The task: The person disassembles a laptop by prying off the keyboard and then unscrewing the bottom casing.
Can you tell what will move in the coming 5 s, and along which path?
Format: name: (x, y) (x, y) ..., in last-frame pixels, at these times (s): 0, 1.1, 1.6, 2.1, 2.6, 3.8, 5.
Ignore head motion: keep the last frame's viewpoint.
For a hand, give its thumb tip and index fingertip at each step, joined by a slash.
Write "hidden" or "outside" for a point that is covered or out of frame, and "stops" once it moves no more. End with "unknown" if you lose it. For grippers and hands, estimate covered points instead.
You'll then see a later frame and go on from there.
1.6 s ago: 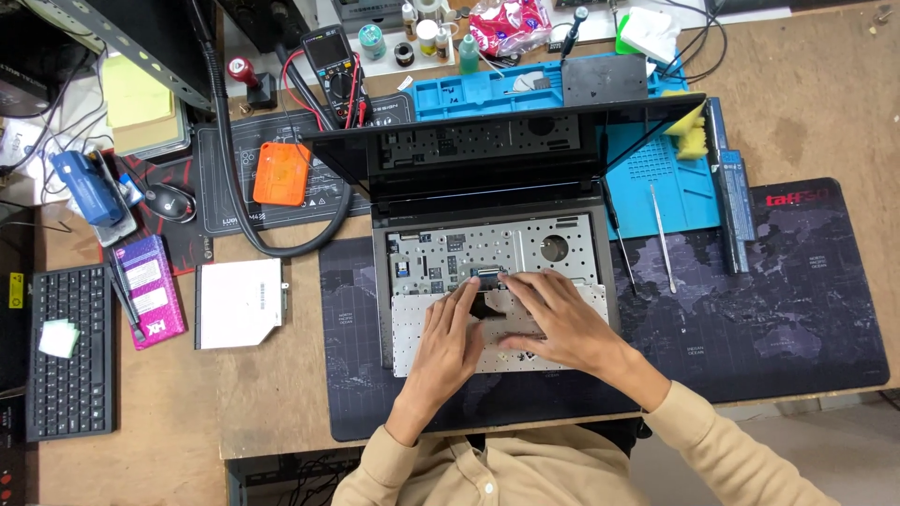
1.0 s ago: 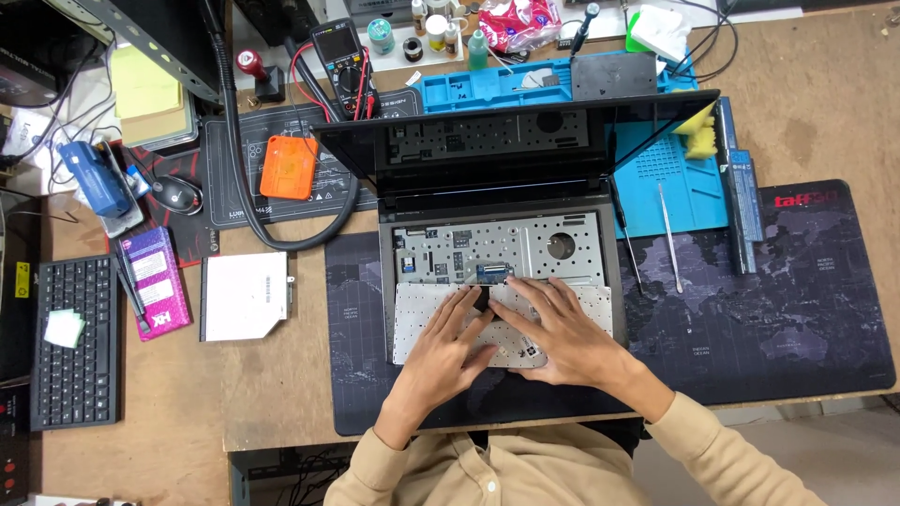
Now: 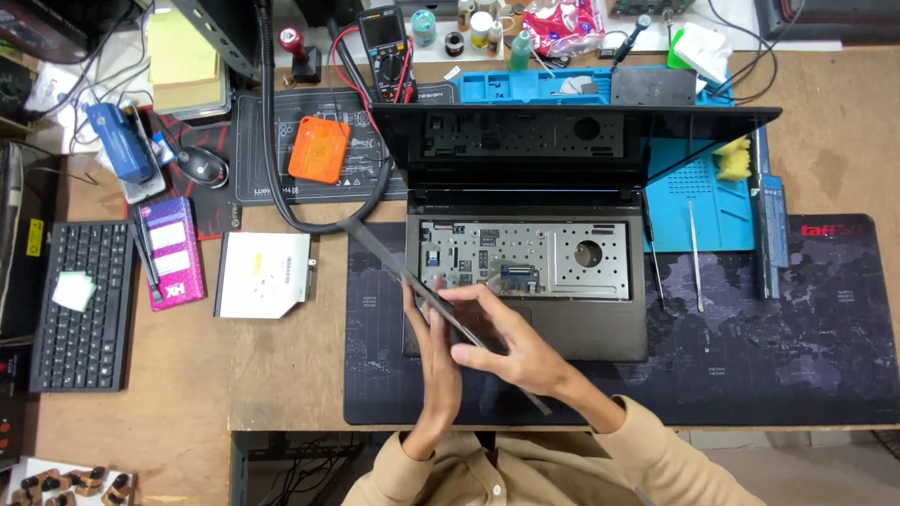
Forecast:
black laptop keyboard with silver backing: (447, 313) (281, 290) (233, 278) (245, 275) (252, 285) stops
black Acer laptop: (527, 233) (527, 233) (527, 233) (527, 233) (527, 233) (535, 274) (521, 284)
left hand: (434, 316)/(405, 279) (265, 291)/(235, 271) (238, 281)/(197, 267) (271, 282)/(237, 266) (430, 285)/(422, 257) (451, 284)/(460, 279) (409, 289)/(407, 268)
right hand: (453, 349)/(440, 302) (290, 293)/(300, 271) (250, 301)/(271, 258) (280, 309)/(277, 274) (495, 185)/(479, 166) (613, 273)/(630, 260) (567, 372)/(580, 345)

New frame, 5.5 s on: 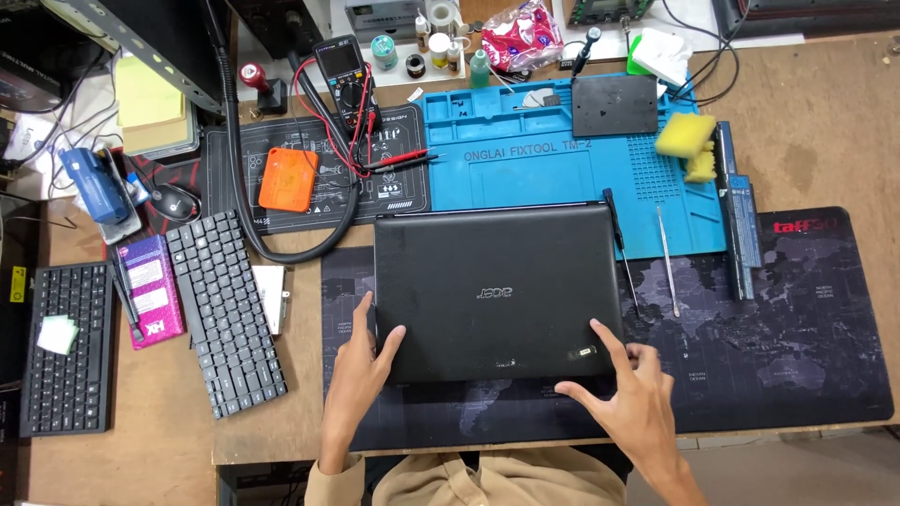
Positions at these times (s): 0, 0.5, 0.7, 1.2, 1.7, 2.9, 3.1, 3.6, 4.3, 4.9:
black Acer laptop: (498, 294) (499, 288) (503, 275) (509, 180) (502, 167) (453, 301) (455, 303) (457, 281) (452, 270) (451, 278)
left hand: (399, 328)/(369, 293) (387, 323)/(384, 290) (353, 300)/(369, 280) (371, 205)/(338, 171) (377, 191)/(353, 158) (337, 261)/(339, 255) (338, 261)/(340, 255) (337, 254)/(345, 260) (340, 251)/(346, 256) (328, 256)/(345, 249)
right hand: (561, 391)/(595, 324) (622, 358)/(630, 317) (645, 325)/(649, 280) (644, 169)/(662, 150) (637, 154)/(661, 133) (620, 264)/(594, 240) (625, 272)/(593, 243) (594, 243)/(589, 200) (571, 243)/(584, 195) (562, 247)/(572, 208)

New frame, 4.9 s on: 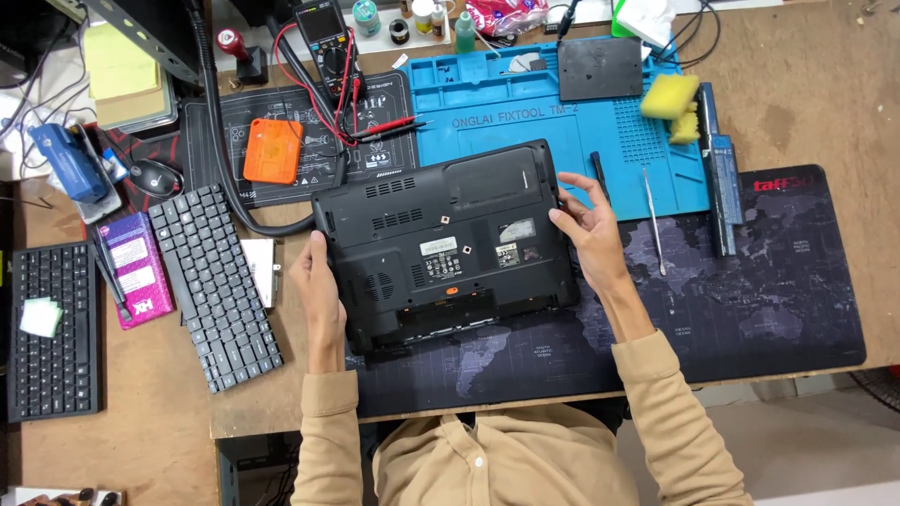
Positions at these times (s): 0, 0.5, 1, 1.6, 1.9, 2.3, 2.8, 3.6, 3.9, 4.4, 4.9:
black Acer laptop: (444, 249) (456, 254) (457, 253) (462, 294) (461, 303) (468, 306) stops
dark blue handled screwdriver: (600, 176) (600, 176) (600, 176) (600, 176) (600, 176) (627, 167) (730, 26) (566, 24) (547, 30) (546, 10) (581, 11)
left hand: (320, 228)/(337, 221) (321, 238)/(327, 226) (323, 239)/(331, 229) (359, 312)/(357, 305) (359, 312)/(357, 350) (364, 303)/(336, 353) (487, 184)/(496, 171) (522, 146)/(539, 119) (518, 140)/(534, 118) (523, 144)/(545, 141) (543, 147)/(523, 138)
right hand: (553, 213)/(563, 172) (564, 205)/(566, 173) (564, 201)/(569, 168) (534, 207)/(537, 180) (529, 212)/(529, 185) (593, 185)/(607, 160) (588, 135)/(639, 82) (523, 136)/(546, 110) (528, 126)/(542, 97) (516, 119)/(538, 105) (527, 116)/(547, 106)

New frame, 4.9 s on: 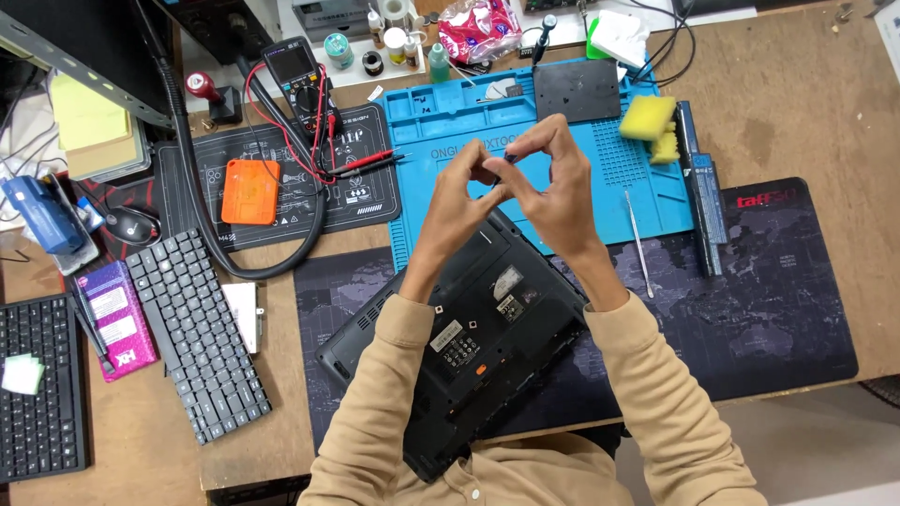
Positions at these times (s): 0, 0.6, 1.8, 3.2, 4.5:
dark blue handled screwdriver: (505, 166) (507, 169) (518, 188) (587, 172) (544, 286)
left hand: (519, 183)/(499, 174) (501, 171)/(493, 171) (509, 213)/(493, 173) (424, 102)/(436, 99) (356, 378)/(327, 358)
right hand: (499, 158)/(518, 149) (483, 171)/(503, 153) (509, 176)/(519, 153) (532, 186)/(527, 170) (502, 248)/(537, 254)

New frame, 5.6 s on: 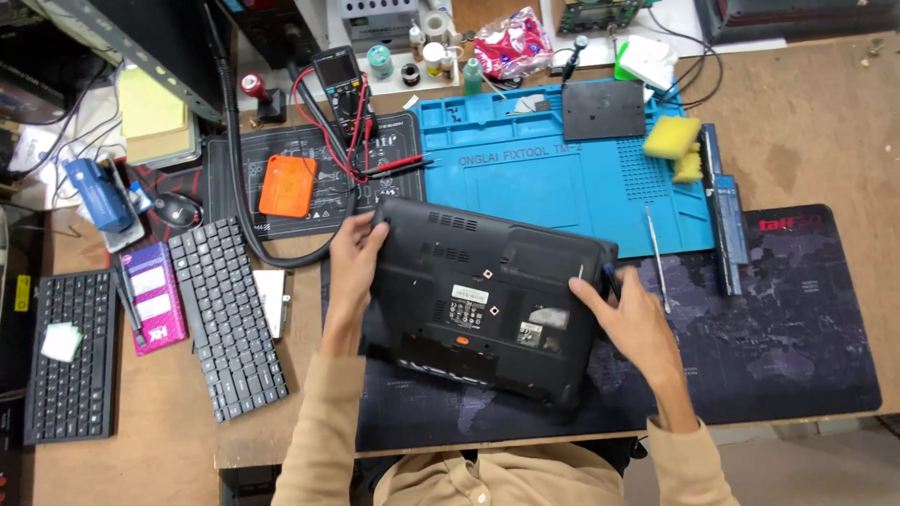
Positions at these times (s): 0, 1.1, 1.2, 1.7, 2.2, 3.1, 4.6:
black Acer laptop: (485, 302) (506, 301) stops
dark blue handled screwdriver: (616, 285) (634, 262) (625, 230) (511, 200) (488, 195) (472, 196) (457, 189)
left hand: (385, 223)/(375, 210) (453, 203)/(453, 179) (443, 201)/(444, 177) (423, 196)/(428, 165) (460, 214)/(473, 186) (464, 212)/(483, 205) (471, 217)/(476, 211)
right hand: (573, 285)/(609, 290) (621, 269)/(636, 284) (617, 236)/(618, 244) (514, 200)/(552, 167) (490, 201)/(507, 178) (464, 195)/(472, 186) (459, 197)/(458, 181)

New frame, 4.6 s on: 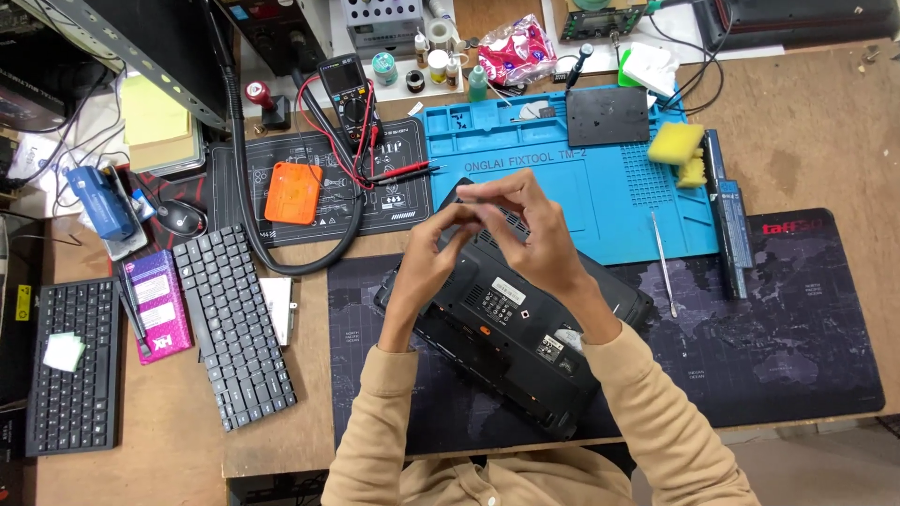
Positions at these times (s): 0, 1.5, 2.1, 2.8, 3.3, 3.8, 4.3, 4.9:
dark blue handled screwdriver: (471, 201) (404, 217) (406, 229) (423, 235) (539, 238) (546, 268) (571, 276) (586, 297)
left hand: (484, 228)/(488, 223) (404, 217)/(406, 207) (417, 228)/(418, 218) (434, 234)/(440, 226) (487, 235)/(461, 208) (451, 223)/(422, 216) (466, 250)/(412, 236) (451, 268)/(402, 255)
right hand: (474, 210)/(474, 194) (480, 205)/(476, 202) (470, 117)/(469, 116) (467, 212)/(459, 197) (549, 270)/(541, 276) (562, 297)/(565, 307) (580, 308)/(579, 317) (596, 324)/(583, 327)

